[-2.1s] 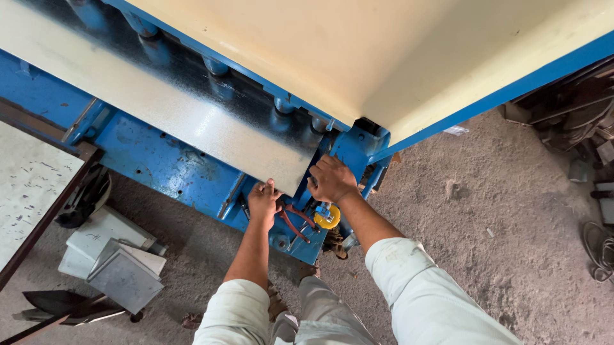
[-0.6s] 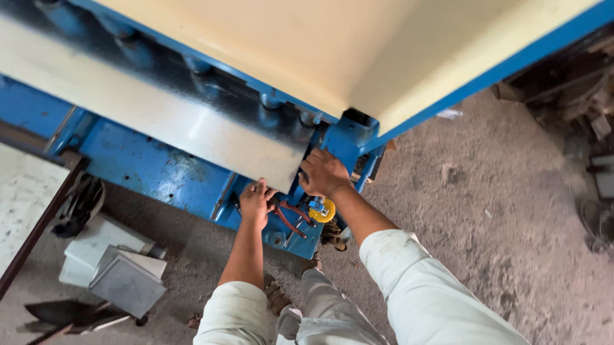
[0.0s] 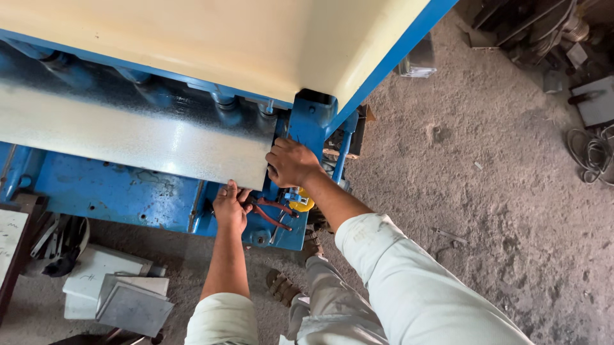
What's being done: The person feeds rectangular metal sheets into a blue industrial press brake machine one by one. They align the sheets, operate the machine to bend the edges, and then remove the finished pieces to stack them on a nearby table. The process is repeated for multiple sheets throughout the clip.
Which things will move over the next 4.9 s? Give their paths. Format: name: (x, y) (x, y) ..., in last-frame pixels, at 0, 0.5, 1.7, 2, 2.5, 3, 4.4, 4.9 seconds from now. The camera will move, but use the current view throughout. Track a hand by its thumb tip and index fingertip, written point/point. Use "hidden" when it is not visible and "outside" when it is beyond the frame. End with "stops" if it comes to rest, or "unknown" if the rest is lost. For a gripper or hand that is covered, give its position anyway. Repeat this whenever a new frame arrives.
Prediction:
long galvanized metal sheet: (134, 123) (63, 134) (35, 148) (32, 159) (12, 215) outside hidden hidden
left hand: (230, 180)/(236, 184) (233, 180)/(239, 183) (233, 181)/(239, 186) (238, 175)/(240, 186) (238, 195)/(236, 193) (199, 300)/(196, 292) unknown
right hand: (271, 172)/(275, 163) (271, 172)/(275, 162) (272, 171)/(279, 162) (272, 175)/(279, 164) (277, 178)/(278, 162) (257, 183)/(258, 168) outside outside

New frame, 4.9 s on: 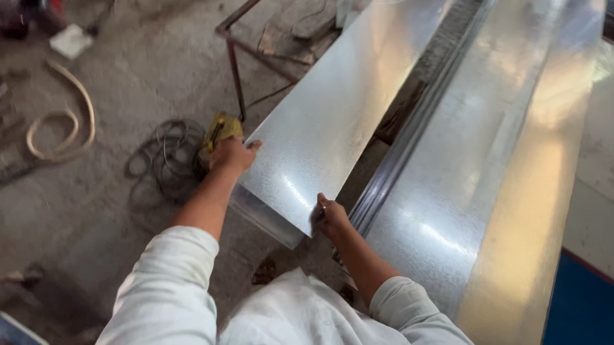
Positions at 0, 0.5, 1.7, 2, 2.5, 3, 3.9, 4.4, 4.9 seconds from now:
long galvanized metal sheet: (341, 110) (307, 146) (320, 175) stops
long galvanized metal sheet: (535, 182) (535, 182) (535, 182) (535, 182) (535, 182) (535, 182) (487, 201) (478, 190) (517, 211)
left hand: (260, 146)/(240, 146) (259, 215)/(234, 205) (328, 263)/(316, 248) (343, 263)/(333, 249) (327, 316)/(321, 294) (388, 334)/(375, 317) (391, 313)/(386, 310) (362, 286)/(370, 302) (412, 313)/(418, 324)
right hand: (322, 196)/(318, 210) (330, 259)/(340, 249) (411, 245)/(409, 236) (448, 252)/(449, 245) outside outside outside outside outside

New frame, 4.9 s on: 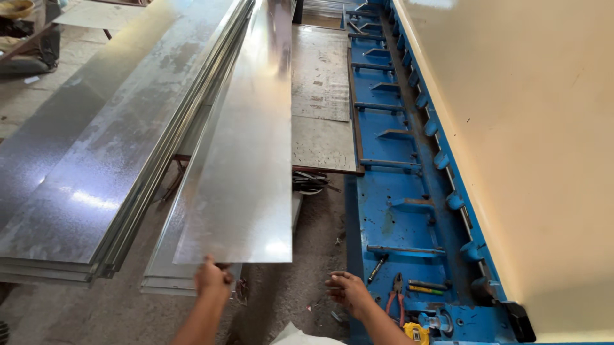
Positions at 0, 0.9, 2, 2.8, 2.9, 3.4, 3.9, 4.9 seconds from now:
long galvanized metal sheet: (249, 139) (313, 159) (413, 180) (475, 191) (473, 190) (474, 186) (478, 191) (478, 196)
left hand: (206, 254)/(218, 262) (290, 294)/(305, 302) (370, 289)/(365, 287) (408, 290)/(402, 285) (408, 290)/(402, 285) (409, 287)/(404, 282) (415, 291)/(409, 288) (408, 286)/(399, 284)
right hand: (336, 276)/(332, 275) (331, 279)/(321, 281) outside (448, 313)/(451, 310) stops

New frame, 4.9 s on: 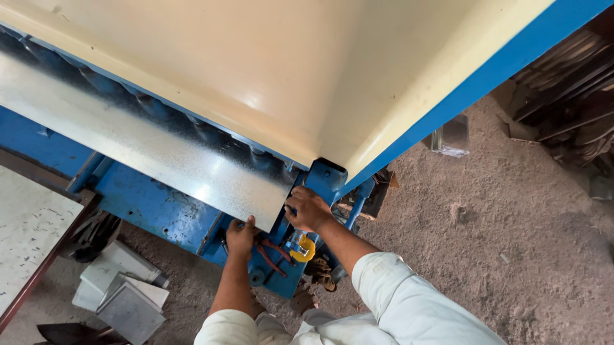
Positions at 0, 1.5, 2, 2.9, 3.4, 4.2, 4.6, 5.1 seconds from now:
long galvanized metal sheet: (149, 144) (107, 141) (111, 137) (113, 161) (117, 165) (140, 168) (152, 215) (43, 340)
left hand: (253, 217)/(249, 220) (254, 220)/(252, 224) (254, 220)/(253, 225) (255, 221)/(255, 222) (256, 222)/(257, 224) (258, 231)/(260, 238) (225, 267)/(220, 260) outside
right hand: (286, 210)/(288, 206) (288, 211)/(291, 209) (288, 211)/(289, 209) (289, 212)/(291, 207) (290, 210)/(292, 206) (293, 213)/(294, 206) (293, 209)/(294, 200) (204, 266)/(206, 285)

